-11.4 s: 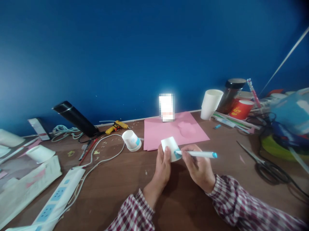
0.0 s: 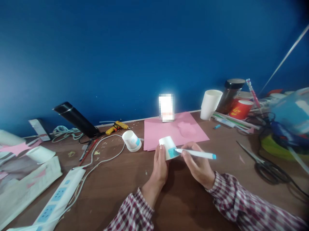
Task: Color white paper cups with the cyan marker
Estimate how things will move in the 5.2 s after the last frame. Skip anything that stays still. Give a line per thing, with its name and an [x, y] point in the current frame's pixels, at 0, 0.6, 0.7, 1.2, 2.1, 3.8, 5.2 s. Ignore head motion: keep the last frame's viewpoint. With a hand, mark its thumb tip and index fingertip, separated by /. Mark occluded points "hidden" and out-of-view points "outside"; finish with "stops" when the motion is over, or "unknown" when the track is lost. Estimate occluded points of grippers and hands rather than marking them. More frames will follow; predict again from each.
right hand: [183, 151]/[183, 152] [181, 155]/[181, 156] [181, 155]/[181, 156] [188, 147]/[186, 148] [184, 153]/[183, 154] [181, 153]/[180, 155] [184, 149]/[182, 148]

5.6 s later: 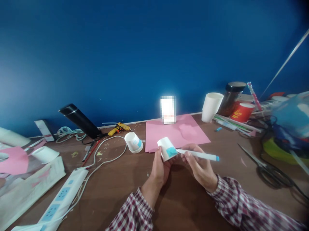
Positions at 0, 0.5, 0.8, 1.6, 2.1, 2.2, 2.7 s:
right hand: [186, 152]/[184, 150] [186, 152]/[185, 151] [187, 151]/[186, 152] [183, 153]/[182, 155] stops

